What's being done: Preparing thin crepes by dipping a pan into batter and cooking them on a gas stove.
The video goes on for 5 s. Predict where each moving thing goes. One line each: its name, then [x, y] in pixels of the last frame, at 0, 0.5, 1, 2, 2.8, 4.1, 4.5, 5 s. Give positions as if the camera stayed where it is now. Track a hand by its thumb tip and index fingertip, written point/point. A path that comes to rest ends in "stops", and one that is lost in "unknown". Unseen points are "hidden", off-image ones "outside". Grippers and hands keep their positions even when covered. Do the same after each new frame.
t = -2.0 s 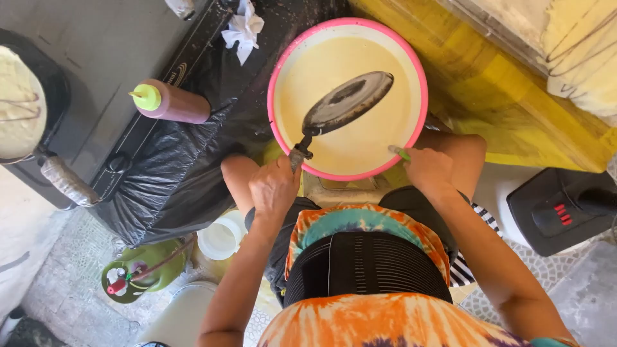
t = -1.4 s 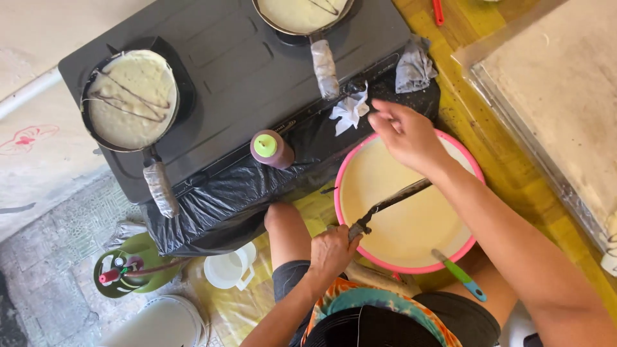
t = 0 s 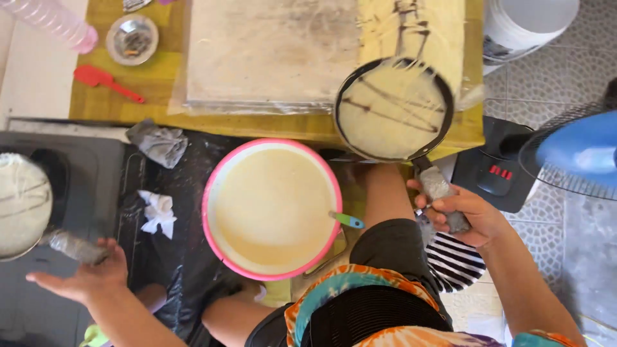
black frying pan with wrapped handle: [17, 207] [29, 293] stops
black frying pan with wrapped handle: [394, 110] [428, 59] [160, 193] [155, 306] [216, 242] [207, 236] [208, 219] [189, 226]
ladle with green and blue handle: [344, 219] [344, 219] [344, 219] [344, 219] [344, 219] [295, 199] [285, 195] [215, 226]
chocolate squeeze bottle with green cap: [135, 308] [135, 308] [135, 308] [203, 248] [290, 216] [99, 302] stops
left hand: [31, 276]/[74, 241] [224, 264]/[247, 266] [317, 279]/[286, 243] outside [248, 315]/[254, 319] [235, 300]/[239, 321] [222, 287]/[214, 298] [205, 276]/[217, 284]
right hand: [440, 206]/[414, 184] [455, 142]/[470, 113] [299, 233]/[283, 279] [189, 294]/[177, 239] [272, 244]/[277, 201] [323, 185]/[323, 186] [337, 182]/[330, 163] [295, 209]/[270, 200]

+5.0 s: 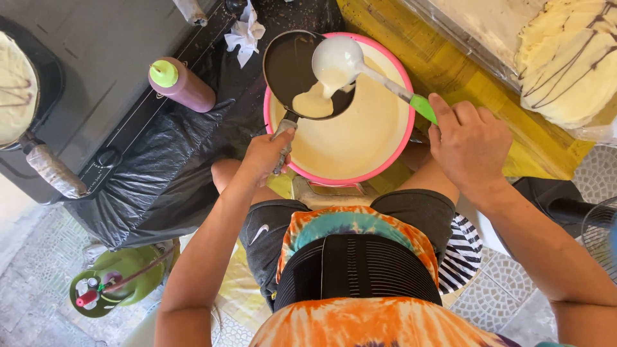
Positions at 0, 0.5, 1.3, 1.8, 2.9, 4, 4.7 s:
black frying pan with wrapped handle: [307, 77] [304, 66] [374, 89] [346, 79] [340, 99] [320, 102] [104, 57]
black frying pan with wrapped handle: [17, 91] [17, 91] [17, 91] [17, 91] [17, 91] [16, 102] [78, 5]
ladle with green and blue handle: [378, 79] [367, 76] [403, 85] [430, 94] [389, 158] [411, 174] [411, 174]
left hand: [290, 131]/[289, 147] [306, 155]/[312, 163] [342, 155]/[330, 166] [319, 153]/[308, 164] [295, 146]/[272, 149] [266, 138]/[260, 134] [116, 142]/[143, 148]
right hand: [439, 121]/[435, 94] [441, 123]/[432, 94] [443, 135]/[454, 107] [473, 150]/[483, 123] [406, 168]/[399, 162] [81, 167]/[112, 155] [203, 99]/[159, 91]

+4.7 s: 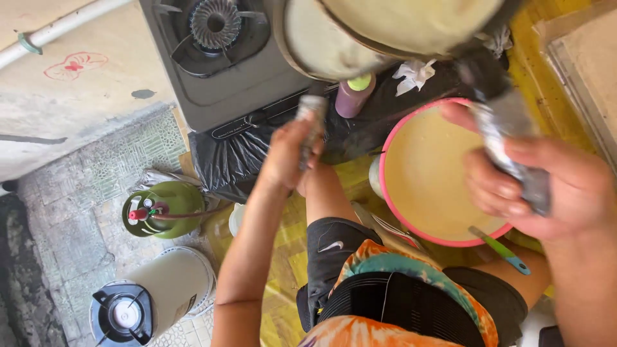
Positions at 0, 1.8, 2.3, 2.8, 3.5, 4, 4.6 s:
black frying pan with wrapped handle: [326, 43] hidden [211, 43] stops
black frying pan with wrapped handle: [419, 21] outside outside [334, 138] [449, 189] [488, 190] [294, 126]
chocolate squeeze bottle with green cap: [354, 94] [354, 94] [354, 94] [354, 94] [490, 234] [542, 242] [384, 114]
right hand: [514, 149]/[447, 116] outside outside/[572, 246] [381, 154]/[412, 131] [468, 238]/[476, 201] [507, 245]/[529, 220] [369, 135]/[396, 96]

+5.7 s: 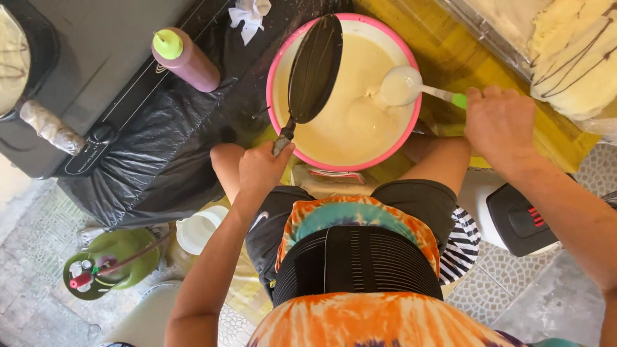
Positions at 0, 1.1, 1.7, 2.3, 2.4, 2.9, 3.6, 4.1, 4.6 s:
black frying pan with wrapped handle: [314, 69] [308, 65] [368, 69] [394, 77] [398, 74] [358, 71] [353, 67] [356, 59] [360, 55]
ladle with green and blue handle: [429, 92] [377, 38] [413, 61] [481, 51] [464, 63] [456, 75] [397, 104] [343, 96] [347, 143]
left hand: [289, 146]/[274, 159] [297, 144]/[311, 157] [327, 115]/[331, 139] [344, 162]/[340, 171] [349, 161]/[346, 170] [319, 150]/[308, 159] [300, 140]/[279, 142] [300, 134]/[280, 140] [299, 135]/[281, 134]
right hand: [479, 106]/[480, 100] [451, 94]/[445, 62] [470, 124]/[475, 89] [513, 131]/[531, 97] [510, 139]/[525, 104] [505, 135]/[519, 112] [417, 130]/[420, 124] [348, 111]/[350, 94] [378, 171]/[368, 156]

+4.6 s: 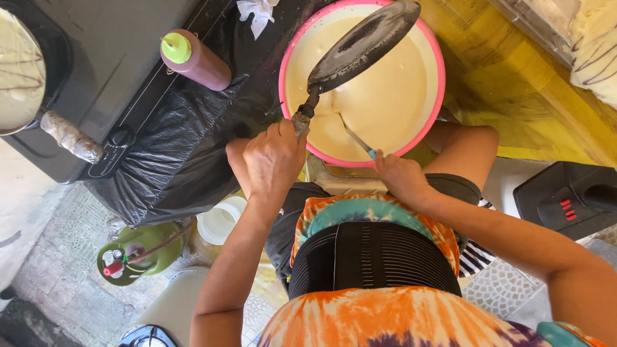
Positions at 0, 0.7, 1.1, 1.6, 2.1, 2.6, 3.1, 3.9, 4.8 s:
black frying pan with wrapped handle: [363, 46] [368, 49] [366, 52] [369, 51] [367, 53] [349, 60] [348, 55] [341, 48] [318, 61]
ladle with green and blue handle: [358, 138] [358, 105] [369, 79] [381, 118] [405, 120] [372, 68] [418, 86] [359, 135] [401, 137]
left hand: [305, 134]/[287, 135] [311, 131]/[291, 139] [313, 133]/[291, 141] [313, 132]/[293, 139] [315, 135]/[293, 142] [311, 138]/[287, 149] [307, 139]/[284, 149] [302, 137]/[278, 149] [291, 140]/[298, 153]
right hand: [392, 165]/[381, 150] [384, 126]/[372, 111] [380, 94]/[377, 77] [408, 153]/[399, 133] [434, 148]/[423, 129] [392, 90]/[387, 72] [436, 119]/[433, 101] [368, 146]/[371, 145] [407, 150]/[407, 138]

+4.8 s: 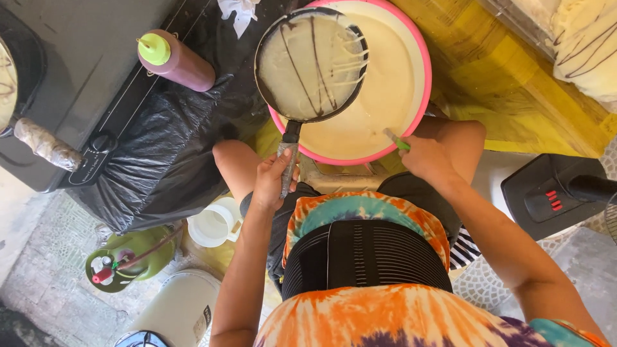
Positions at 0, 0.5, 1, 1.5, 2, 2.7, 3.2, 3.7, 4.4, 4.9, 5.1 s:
black frying pan with wrapped handle: hidden hidden outside outside outside outside outside outside [278, 116] [315, 106] [311, 105]
black frying pan with wrapped handle: [311, 66] [310, 75] [318, 77] outside outside outside outside outside hidden hidden hidden
ladle with green and blue handle: [396, 140] [403, 142] [415, 160] stops
chocolate squeeze bottle with green cap: [176, 62] [176, 62] [176, 62] [176, 62] [176, 62] [176, 62] [176, 62] [176, 62] [350, 140] [410, 108] [423, 114]
left hand: [286, 147]/[294, 160] [291, 154]/[297, 166] [304, 148]/[305, 157] outside outside [276, 123]/[309, 134] [419, 93]/[421, 83] [220, 220]/[209, 209] [289, 203]/[290, 224] [312, 193]/[311, 210] [307, 191]/[307, 207]
right hand: [403, 153]/[403, 141] [406, 147]/[411, 142] outside outside [557, 89]/[506, 76] outside outside [252, 117]/[252, 95] [338, 163]/[333, 111] [385, 132]/[407, 94] [399, 126]/[426, 81]

